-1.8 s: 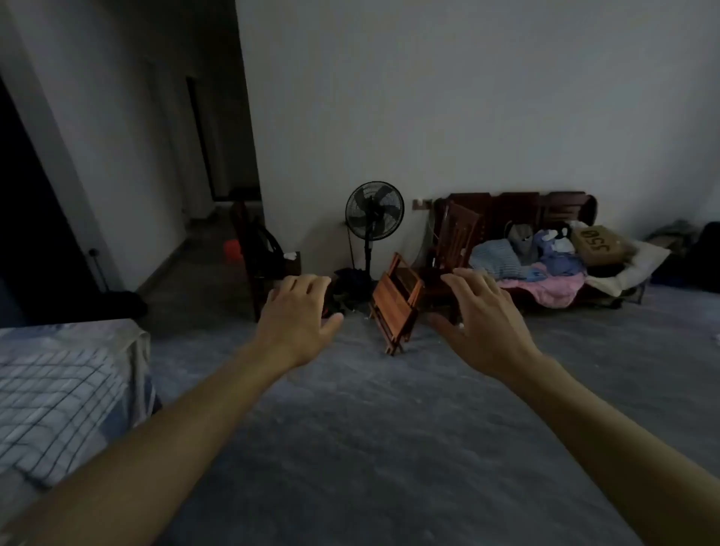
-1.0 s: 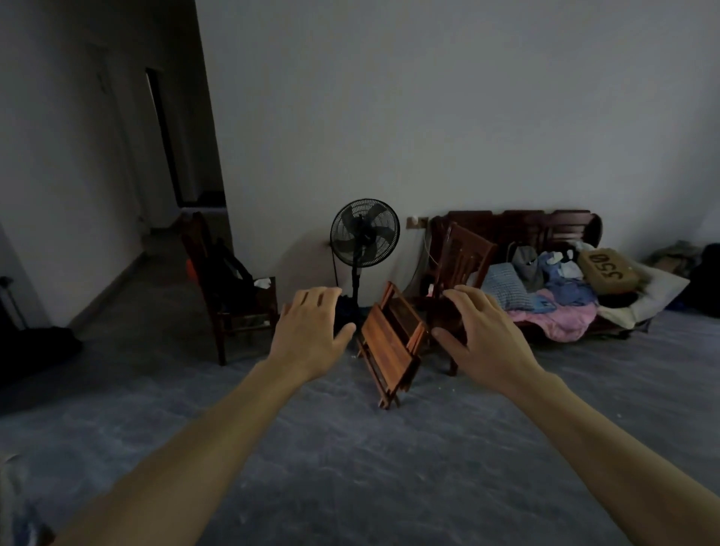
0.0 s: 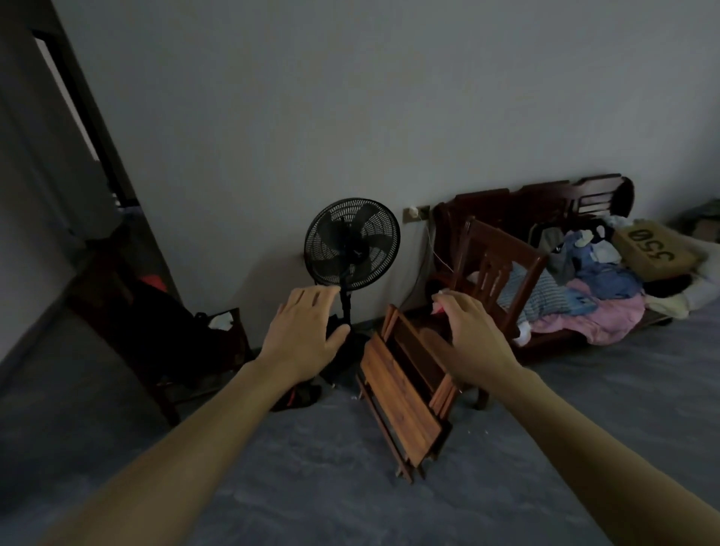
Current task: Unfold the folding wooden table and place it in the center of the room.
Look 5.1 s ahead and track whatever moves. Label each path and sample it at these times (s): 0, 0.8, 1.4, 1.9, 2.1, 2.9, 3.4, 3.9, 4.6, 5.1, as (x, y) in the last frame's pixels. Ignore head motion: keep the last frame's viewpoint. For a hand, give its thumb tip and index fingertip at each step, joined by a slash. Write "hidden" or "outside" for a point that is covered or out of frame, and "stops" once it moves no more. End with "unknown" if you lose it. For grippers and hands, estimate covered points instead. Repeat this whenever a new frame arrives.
folding wooden table: (405, 391) (405, 391) (405, 391) (405, 391) (410, 388) (394, 396) (394, 386) (440, 445) outside outside
left hand: (348, 321)/(335, 284) (370, 254)/(371, 237) (412, 262)/(416, 251) (417, 311)/(424, 304) (415, 329)/(423, 322) (385, 339)/(389, 338) (382, 316)/(386, 313) (431, 340)/(438, 340) (650, 464)/(660, 459) outside
right hand: (423, 328)/(438, 297) (407, 265)/(422, 251) (434, 267)/(448, 259) (429, 320)/(443, 317) (420, 338)/(437, 336) (394, 356)/(397, 356) (390, 336)/(393, 337) (428, 374)/(436, 379) (688, 535)/(702, 541) outside

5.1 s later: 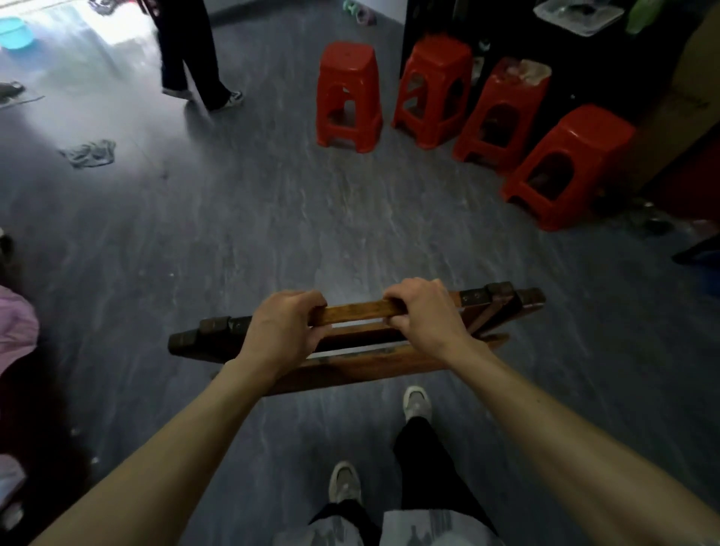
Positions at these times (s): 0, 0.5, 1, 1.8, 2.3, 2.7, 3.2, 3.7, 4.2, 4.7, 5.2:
folding wooden table: (358, 338) (352, 260) (353, 237) (349, 243) (344, 237) (359, 226) (358, 227) (359, 226) (355, 228) (342, 241) (337, 243)
left hand: (332, 327)/(326, 314) (336, 212)/(333, 202) (332, 192)/(329, 185) (332, 210)/(330, 205) (327, 201)/(323, 199) (327, 202)/(325, 195) (319, 214)/(327, 204) (301, 226)/(316, 214) (292, 227)/(310, 214) (300, 226)/(307, 223) (298, 222)/(302, 220)
right hand: (382, 318)/(384, 308) (377, 199)/(374, 192) (362, 182)/(356, 175) (356, 195)/(350, 191) (336, 184)/(340, 184) (331, 190)/(337, 187) (321, 209)/(335, 196) (299, 217)/(317, 209) (295, 220)/(314, 211) (298, 218)/(305, 217) (295, 214)/(310, 211)

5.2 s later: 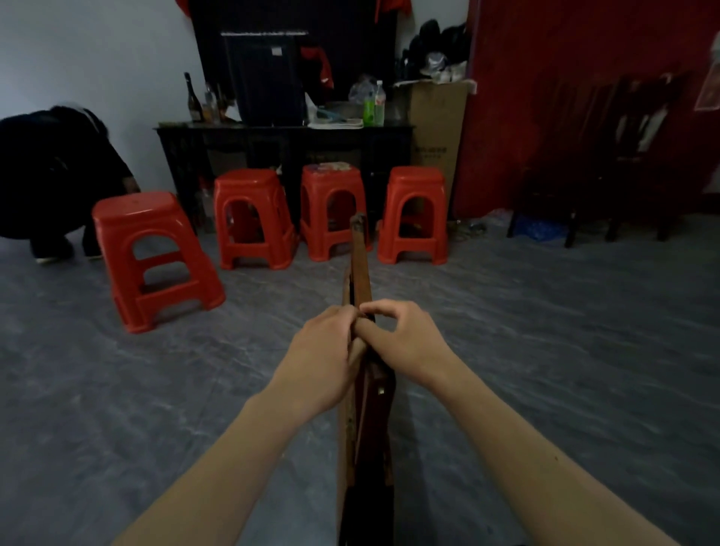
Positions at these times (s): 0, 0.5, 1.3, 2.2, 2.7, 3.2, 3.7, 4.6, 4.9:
folding wooden table: (364, 377) (367, 393) (367, 384) (355, 383) (345, 377) (355, 375) (390, 368) (402, 346) (384, 340)
left hand: (365, 335)/(368, 324) (360, 399)/(359, 360) (365, 495)/(349, 440) (324, 486)/(319, 450) (293, 472)/(290, 435) (288, 483)/(290, 437) (302, 449)/(309, 402) (261, 396)/(284, 349) (218, 392)/(252, 340)
right hand: (351, 320)/(354, 308) (358, 424)/(382, 341) (373, 484)/(368, 435) (393, 478)/(387, 434) (406, 454)/(393, 417) (448, 448)/(437, 406) (523, 435)/(507, 386) (564, 405)/(542, 357) (552, 392)/(523, 344)

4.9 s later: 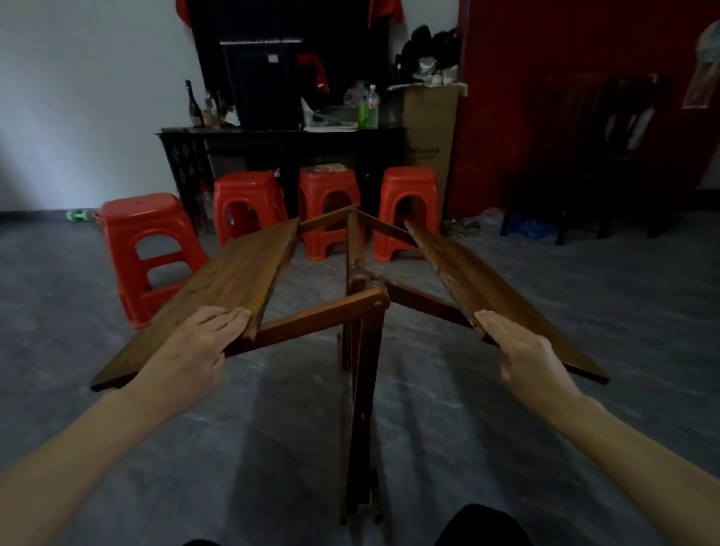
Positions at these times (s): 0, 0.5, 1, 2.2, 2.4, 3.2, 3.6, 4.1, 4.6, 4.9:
folding wooden table: (358, 315) (340, 299) (350, 292) (359, 275) (364, 271) (351, 270) (316, 282) (314, 283) (289, 293) (280, 297)
left hand: (212, 360)/(242, 315) (172, 347)/(210, 303) (180, 319)/(225, 275) (196, 283)/(244, 245) (218, 279)/(259, 240) (259, 289)/(305, 263) (227, 310)/(270, 270) (223, 313)/(264, 279) (241, 342)/(279, 304) (233, 348)/(274, 308)
right hand: (507, 360)/(481, 318) (485, 328)/(459, 289) (502, 312)/(472, 277) (517, 281)/(476, 253) (526, 262)/(480, 237) (467, 281)/(423, 252) (439, 288)/(393, 262) (433, 282)/(390, 261) (363, 321)/(337, 317) (356, 333)/(325, 324)

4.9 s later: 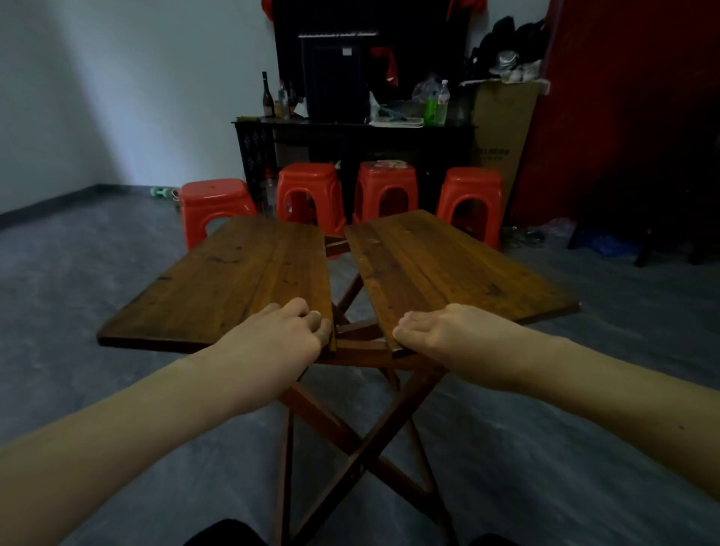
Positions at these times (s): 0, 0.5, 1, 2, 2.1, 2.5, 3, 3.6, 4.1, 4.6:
folding wooden table: (347, 298) (340, 311) (336, 337) (343, 349) (343, 352) (346, 368) (346, 371) (347, 365) (344, 333) (342, 336)
left hand: (298, 342)/(339, 308) (291, 376)/(336, 336) (289, 415)/(334, 362) (303, 485)/(337, 422) (304, 492)/(336, 427) (347, 495)/(346, 458) (349, 496)/(349, 462) (349, 487)/(334, 445) (316, 453)/(327, 393) (323, 436)/(343, 380)
right hand: (420, 345)/(388, 331) (417, 376)/(373, 352) (409, 403)/(363, 374) (409, 449)/(371, 418) (416, 469)/(379, 433) (401, 492)/(375, 457) (397, 492)/(372, 452) (402, 491)/(378, 434) (386, 421)/(366, 379) (409, 425)/(393, 382)

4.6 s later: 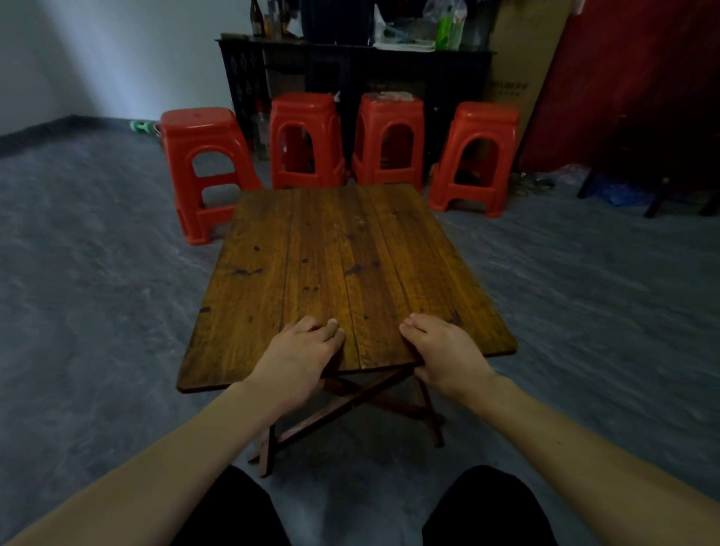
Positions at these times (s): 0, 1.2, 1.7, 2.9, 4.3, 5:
folding wooden table: (343, 277) (343, 299) (343, 299) (343, 299) (416, 284) (565, 304)
left hand: (325, 375)/(346, 320) (294, 304)/(303, 253) (293, 299)/(304, 247) (227, 256)/(267, 254) (321, 237)/(355, 224) (450, 244)/(499, 236)
right hand: (414, 365)/(398, 323) (344, 303)/(358, 259) (345, 299)/(360, 258) (244, 270)/(295, 261) (310, 297)/(353, 257) (458, 311)/(514, 271)

